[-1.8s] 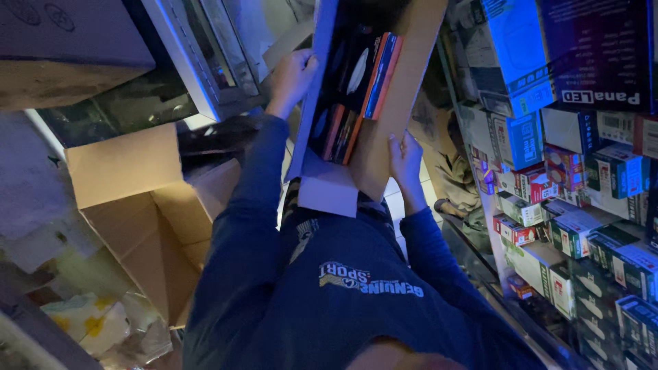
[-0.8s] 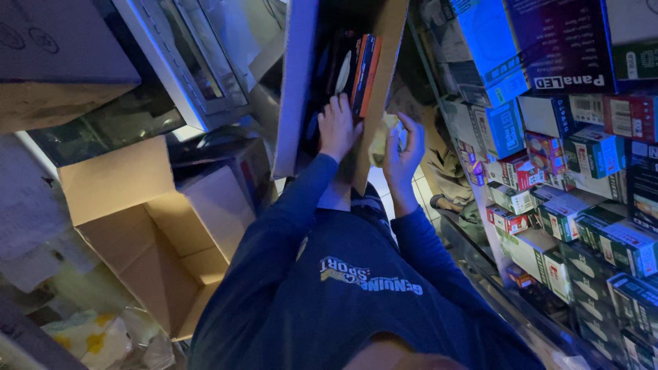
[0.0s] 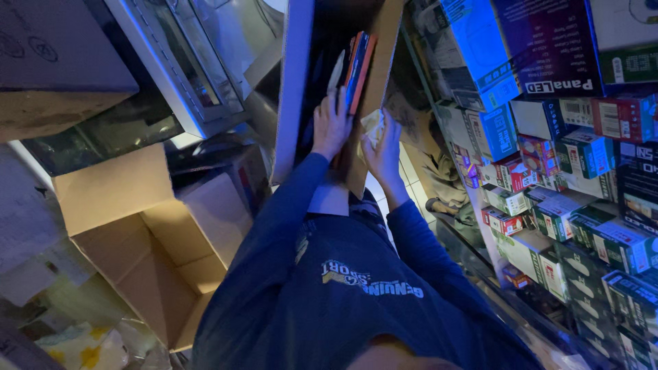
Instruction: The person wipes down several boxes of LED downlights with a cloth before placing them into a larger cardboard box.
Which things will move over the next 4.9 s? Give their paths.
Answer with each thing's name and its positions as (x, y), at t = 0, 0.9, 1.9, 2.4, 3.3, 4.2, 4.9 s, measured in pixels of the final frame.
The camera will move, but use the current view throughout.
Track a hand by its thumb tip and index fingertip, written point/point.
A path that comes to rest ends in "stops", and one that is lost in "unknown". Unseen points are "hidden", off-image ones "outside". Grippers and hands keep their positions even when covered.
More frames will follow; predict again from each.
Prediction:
black and orange LED downlight box: (355, 72) (376, 96) (486, 106) (475, 203) (447, 189) (542, 146) (486, 138)
pale yellow cloth: (372, 125) (420, 107) (398, 169) (570, 133) (537, 95) (463, 124) (424, 189)
left hand: (349, 116)/(341, 86) (351, 133)/(335, 111) (421, 165)/(403, 114) (408, 198)/(381, 163) (365, 150)/(363, 127) (404, 142)/(398, 112) (411, 137)/(395, 111)
right hand: (364, 137)/(385, 110) (425, 113)/(458, 85) (426, 208)/(404, 183) (594, 142)/(601, 121) (485, 132)/(520, 97) (432, 196)/(425, 167) (424, 216)/(434, 224)

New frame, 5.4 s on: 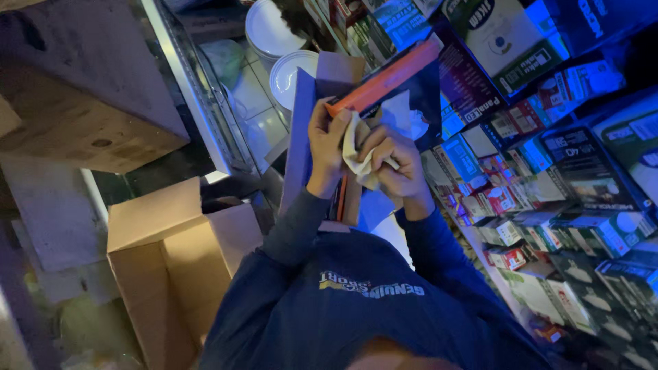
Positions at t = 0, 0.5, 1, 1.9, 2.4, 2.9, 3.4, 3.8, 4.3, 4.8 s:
black and orange LED downlight box: (399, 98) (358, 94) (332, 80) (343, 80) (366, 69) (366, 122) (376, 142) (360, 112) (372, 125) (381, 125)
pale yellow cloth: (360, 146) (413, 127) (402, 142) (465, 117) (395, 121) (477, 121) (437, 90) (442, 185) (451, 131) (435, 133)
left hand: (344, 114)/(342, 108) (304, 104)/(306, 94) (260, 105)/(270, 102) (258, 95)/(293, 81) (306, 98)/(327, 81) (308, 84)/(325, 83) (323, 94)/(345, 96) (292, 95)/(314, 91) (310, 103)/(331, 102) (346, 111)/(328, 100)
right hand: (377, 167)/(379, 166) (423, 145)/(443, 120) (411, 134)/(417, 112) (468, 131)/(492, 108) (379, 156)/(382, 135) (507, 127)/(514, 106) (432, 118)/(428, 87) (459, 172)/(451, 157) (487, 142)/(473, 125) (411, 166)/(436, 122)

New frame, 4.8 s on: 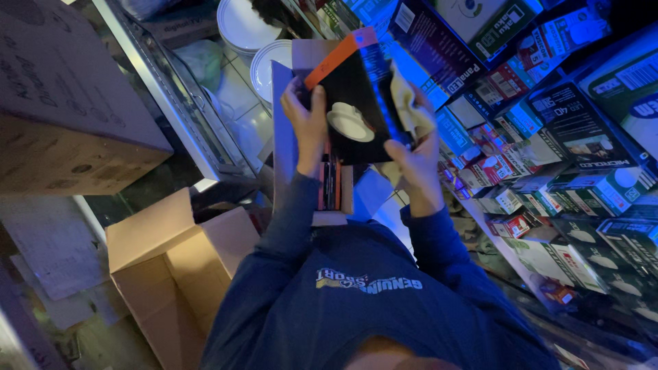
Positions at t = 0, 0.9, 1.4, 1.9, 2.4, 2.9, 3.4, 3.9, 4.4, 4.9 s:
black and orange LED downlight box: (355, 101) (343, 80) (335, 101) (334, 90) (347, 101) (338, 100) (337, 89) (335, 108) (334, 87) (321, 99)
pale yellow cloth: (408, 103) (331, 127) (466, 71) (345, 86) (328, 165) (395, 94) (453, 58) (382, 61) (433, 71) (400, 149)
left hand: (318, 90)/(299, 81) (302, 108)/(308, 91) (294, 118)/(296, 90) (311, 137)/(326, 109) (319, 126)/(328, 118) (318, 116)/(317, 104) (349, 142)/(331, 102) (359, 150)/(338, 103) (357, 145)/(333, 95) (351, 165)/(331, 119)
right hand: (386, 142)/(409, 90) (334, 168)/(319, 152) (461, 82)/(478, 56) (351, 123)/(339, 104) (347, 170)/(340, 172) (398, 119)/(400, 96) (460, 73)/(474, 46) (380, 85)/(375, 66) (459, 65)/(470, 42) (431, 106)/(399, 114)

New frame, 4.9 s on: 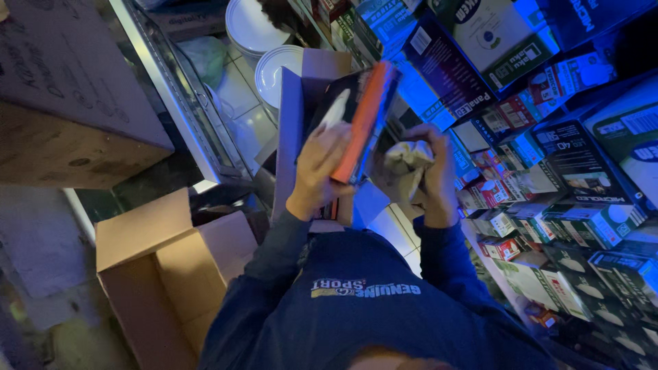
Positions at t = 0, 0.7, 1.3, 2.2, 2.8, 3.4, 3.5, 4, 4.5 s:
black and orange LED downlight box: (355, 118) (445, 52) outside outside outside outside outside hidden hidden
pale yellow cloth: (408, 170) (426, 160) (441, 88) (447, 34) (463, 32) (434, 105) (416, 120) (362, 146) (333, 137)
left hand: (362, 181)/(350, 135) (353, 125)/(338, 85) (420, 10)/outside outside outside (429, 18)/outside (392, 74)/(395, 53) (343, 161)/(340, 155) (318, 144)/(308, 129)
right hand: (443, 131)/(409, 135) (479, 126)/(471, 108) (497, 54)/(500, 34) outside outside (472, 84)/(458, 73) (454, 104)/(438, 98) (375, 143)/(370, 134) (341, 139)/(342, 123)

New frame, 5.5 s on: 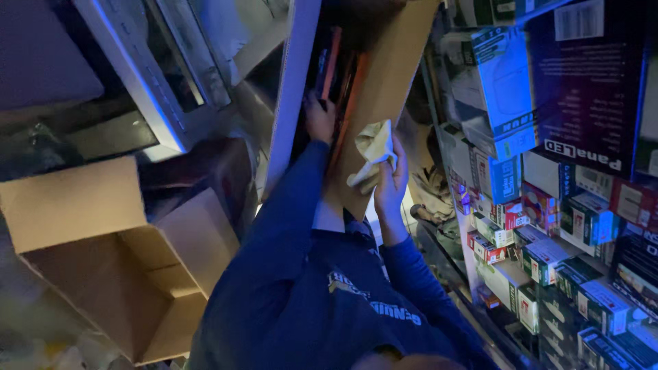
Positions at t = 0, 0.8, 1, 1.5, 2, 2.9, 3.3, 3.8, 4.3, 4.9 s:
black and orange LED downlight box: (327, 70) (376, 212) (376, 218) (380, 200) (408, 255) (399, 274) (409, 273) (325, 117) (313, 143) (309, 163)
pale yellow cloth: (373, 152) (428, 142) (430, 143) (391, 230) (540, 248) (559, 234) (581, 299) (476, 233) (460, 199) (492, 198)
left hand: (328, 99)/(313, 90) (364, 237)/(348, 230) (370, 243)/(355, 232) (379, 236)/(353, 229) (380, 287)/(355, 283) (301, 241)/(309, 221) (309, 180)/(321, 162) (163, 118)/(187, 100) (176, 152)/(183, 134) (193, 167)/(191, 153)
right hand: (384, 162)/(393, 137) (437, 175)/(430, 143) (428, 175)/(419, 149) (414, 253)/(397, 237) (578, 281)/(598, 238) (585, 255)/(582, 186) (589, 320)/(653, 234) (551, 240)/(543, 198) (527, 200)/(528, 174) (563, 164)/(562, 150)

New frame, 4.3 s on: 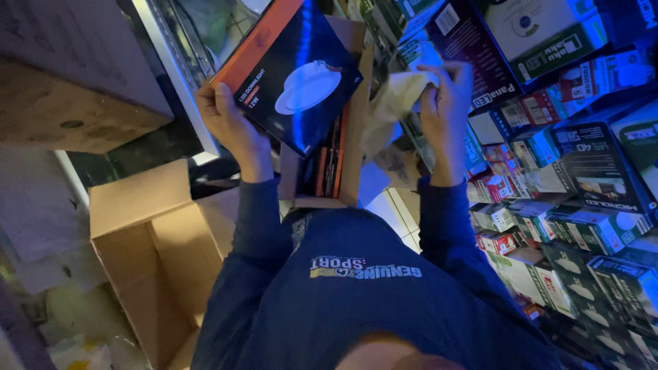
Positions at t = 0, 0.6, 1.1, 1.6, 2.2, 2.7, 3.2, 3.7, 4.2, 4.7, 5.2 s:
black and orange LED downlight box: (293, 77) (291, 84) (296, 85) (327, 127) (332, 83) (326, 115) (322, 88) (347, 97) (363, 112) (354, 87) (327, 83)
pale yellow cloth: (396, 105) (424, 110) (418, 79) (334, 80) (296, 122) (343, 33) (384, 45) (348, 68) (404, 49) (421, 55) (435, 60)
left hand: (218, 85)/(221, 81) (228, 87)/(226, 86) (244, 91)/(235, 86) (272, 101)/(276, 104) (264, 92)/(268, 95) (273, 98)/(271, 99) (283, 96)/(274, 100) (314, 130)/(335, 92) (288, 73)/(279, 54) (289, 88)/(313, 83) (267, 93)/(287, 83)
right hand: (434, 90)/(426, 72) (451, 68)/(449, 62) (467, 52)/(459, 35) (355, 30)/outside (313, 158)/(302, 134) (361, 70)/(358, 41) (394, 83)/(391, 54) (343, 132)/(370, 80) (420, 104)/(428, 68) (427, 92)/(408, 76) (455, 81)/(442, 58)

